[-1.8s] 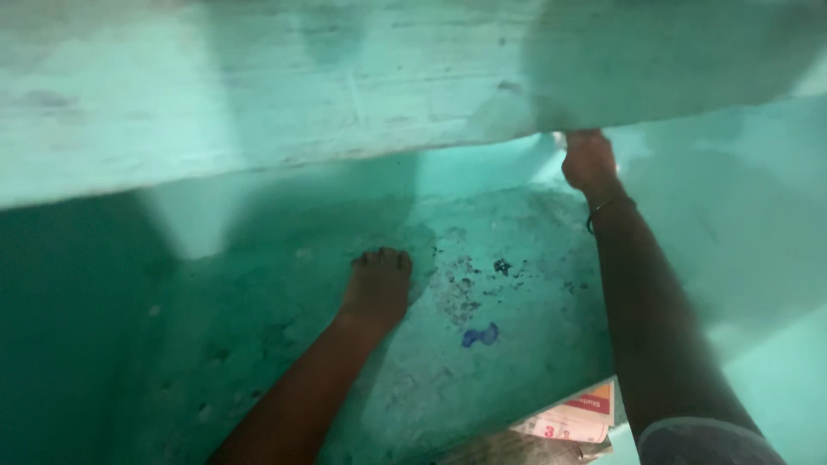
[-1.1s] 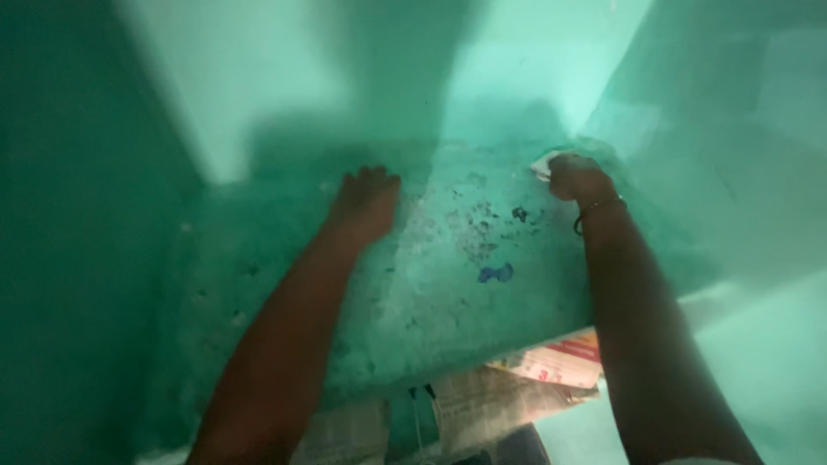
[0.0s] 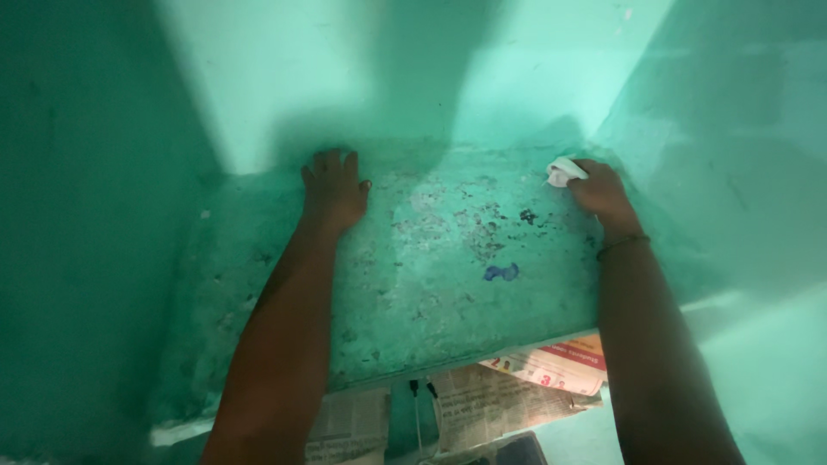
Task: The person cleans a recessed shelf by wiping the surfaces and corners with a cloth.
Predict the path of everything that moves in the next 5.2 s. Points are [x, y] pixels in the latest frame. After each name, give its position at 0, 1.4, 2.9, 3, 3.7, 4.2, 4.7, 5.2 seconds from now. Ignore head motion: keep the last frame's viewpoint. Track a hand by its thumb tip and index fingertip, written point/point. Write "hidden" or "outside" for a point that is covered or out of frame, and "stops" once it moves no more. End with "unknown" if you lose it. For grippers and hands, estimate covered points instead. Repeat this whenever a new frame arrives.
white cloth: [565, 172] [464, 221] outside outside outside [695, 152] [732, 59] [750, 44]
left hand: [367, 183]/[350, 153] [399, 194]/[394, 162] [425, 214]/[436, 200] [425, 214]/[435, 198] [451, 233]/[472, 218] [451, 234]/[473, 216] [447, 238]/[464, 222] [445, 243]/[462, 224]
right hand: [554, 178]/[561, 167] [470, 253]/[457, 221] outside [816, 161]/outside outside [686, 162]/[659, 143] [700, 87]/[693, 61] [673, 55]/[660, 37]

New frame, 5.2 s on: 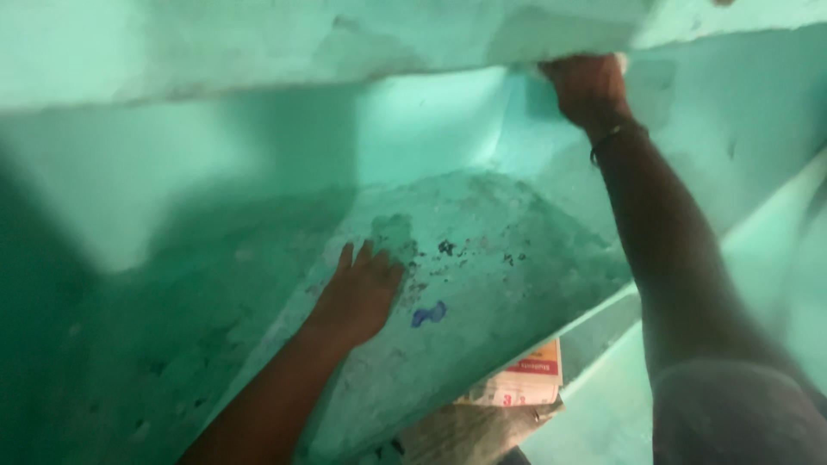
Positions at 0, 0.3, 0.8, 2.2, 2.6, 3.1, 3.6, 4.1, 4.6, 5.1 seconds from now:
white cloth: [612, 62] [575, 85] [521, 117] [576, 270] [503, 305] [502, 228] [469, 221] [439, 295] [447, 267] [425, 201]
left hand: [379, 290]/[393, 266] [378, 293]/[391, 265] [380, 289]/[395, 259] [381, 283]/[394, 260] [384, 274]/[393, 252] [381, 278]/[388, 260] [376, 276]/[385, 262] [345, 253]/[354, 235] [328, 258]/[341, 235] [284, 235]/[296, 206]
right hand: [553, 76]/[539, 61] [537, 37]/[535, 20] [507, 129]/[499, 110] [587, 296]/[563, 269] [532, 328]/[505, 305] [533, 225]/[536, 200] [463, 251]/[460, 221] [456, 289]/[440, 285] [446, 275]/[434, 259] [424, 214]/[414, 197]

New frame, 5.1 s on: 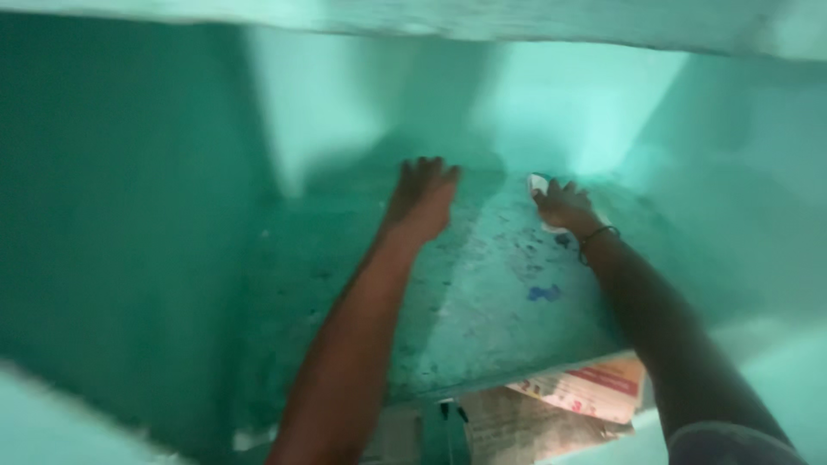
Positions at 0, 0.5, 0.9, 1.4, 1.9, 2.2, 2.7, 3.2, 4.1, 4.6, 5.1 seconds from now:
white cloth: [543, 196] [337, 211] [301, 209] [412, 332] [544, 328] [458, 305] [506, 247] [686, 266] [695, 305] [594, 280] [662, 252]
left hand: [436, 195]/[451, 173] [470, 163]/[481, 149] [463, 160]/[476, 153] [440, 154]/[467, 116] [436, 175]/[459, 143] [433, 178]/[459, 147] [440, 197]/[466, 171] [459, 207]/[478, 176] [461, 211]/[490, 191] [463, 214]/[494, 197] [473, 222]/[498, 205]
right hand: [539, 208]/[532, 191] [317, 219]/[305, 196] [283, 212]/[271, 197] [395, 326]/[374, 318] [555, 321]/[533, 335] [468, 281]/[449, 245] [513, 247]/[503, 219] [699, 275]/[698, 256] [720, 307]/[702, 295] [597, 296]/[579, 269] [662, 259]/[657, 233]

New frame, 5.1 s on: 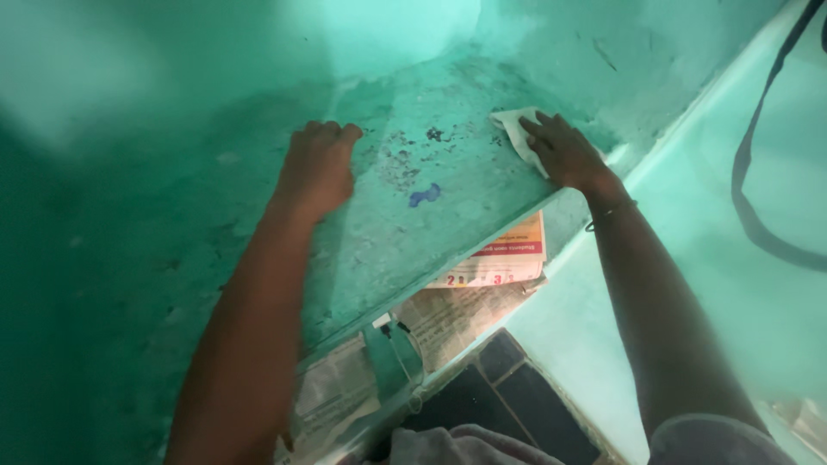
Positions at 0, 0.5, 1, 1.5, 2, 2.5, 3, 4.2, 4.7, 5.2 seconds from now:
white cloth: [527, 136] [496, 168] [427, 208] [447, 139] [377, 143] [391, 108] [479, 86] [566, 164] [490, 208] [479, 169]
left hand: [338, 163]/[356, 136] [373, 164]/[357, 104] [367, 168]/[347, 114] [370, 178]/[343, 144] [370, 181]/[345, 148] [370, 186]/[345, 153] [369, 186]/[346, 155] [364, 181]/[342, 151] stops
right hand: [528, 142]/[519, 119] [496, 183]/[485, 154] [427, 221]/[404, 191] [438, 146]/[433, 120] [370, 156]/[350, 129] [391, 119]/[380, 104] [466, 87]/[461, 71] [562, 170]/[564, 160] [498, 215]/[499, 206] [542, 121]/[536, 112]

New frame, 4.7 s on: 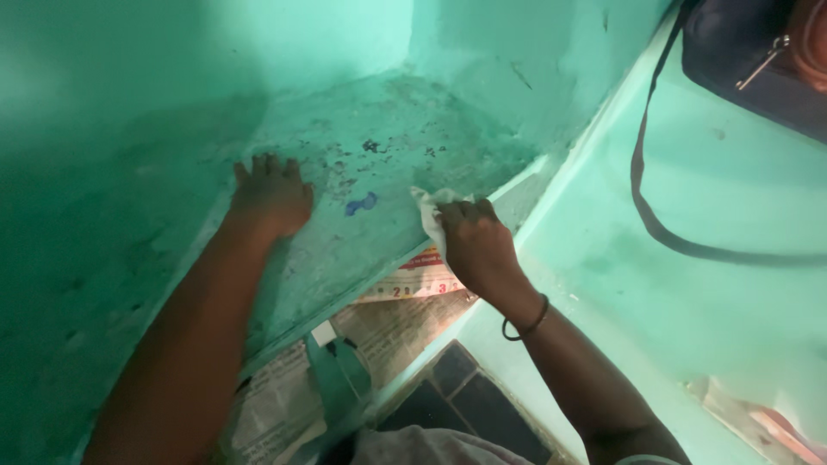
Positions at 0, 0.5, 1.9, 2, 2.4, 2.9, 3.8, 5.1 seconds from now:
white cloth: [439, 216] [428, 178] [429, 124] [429, 118] [410, 112] [298, 130] [43, 247] [189, 261]
left hand: [308, 186]/[288, 159] [307, 190]/[288, 163] [466, 140]/[454, 114] [462, 134]/[456, 113] [442, 121]/[431, 102] [327, 154]/[327, 135] [100, 233]/[45, 223] [255, 249]/[198, 226]
right hand: [445, 221]/[445, 212] [484, 132]/[478, 123] [502, 149]/[489, 144] [503, 149]/[491, 144] [505, 151]/[493, 146] [504, 145]/[492, 141] [497, 146]/[482, 141] [497, 151]/[484, 143]

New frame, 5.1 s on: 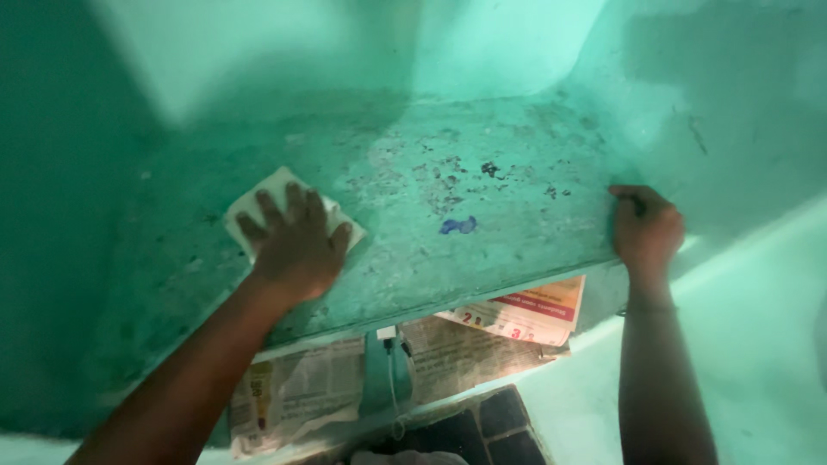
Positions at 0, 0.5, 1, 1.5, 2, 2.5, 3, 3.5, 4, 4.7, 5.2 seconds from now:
white cloth: [289, 217] [392, 167] [462, 128] [529, 125] [589, 166] [565, 221] [501, 252] [531, 192] [547, 141] [564, 125] [596, 191]
left hand: [344, 225]/[307, 189] [440, 179]/[411, 146] [500, 144]/[482, 116] [562, 143]/[549, 114] [624, 194]/[619, 159] [591, 255]/[601, 222] [516, 288]/[537, 252] [555, 215]/[565, 187] [574, 157]/[577, 136] [594, 145]/[590, 119] [618, 231]/[628, 195]
right hand: [632, 202]/[618, 189] [638, 199]/[627, 189] [663, 205]/[646, 194] [664, 205]/[647, 197] [674, 203]/[657, 193] [666, 194]/[654, 191] [650, 194]/[646, 194] [658, 196]/[650, 194] [679, 201]/[664, 202] [683, 200]/[668, 201] [686, 198]/[671, 196]

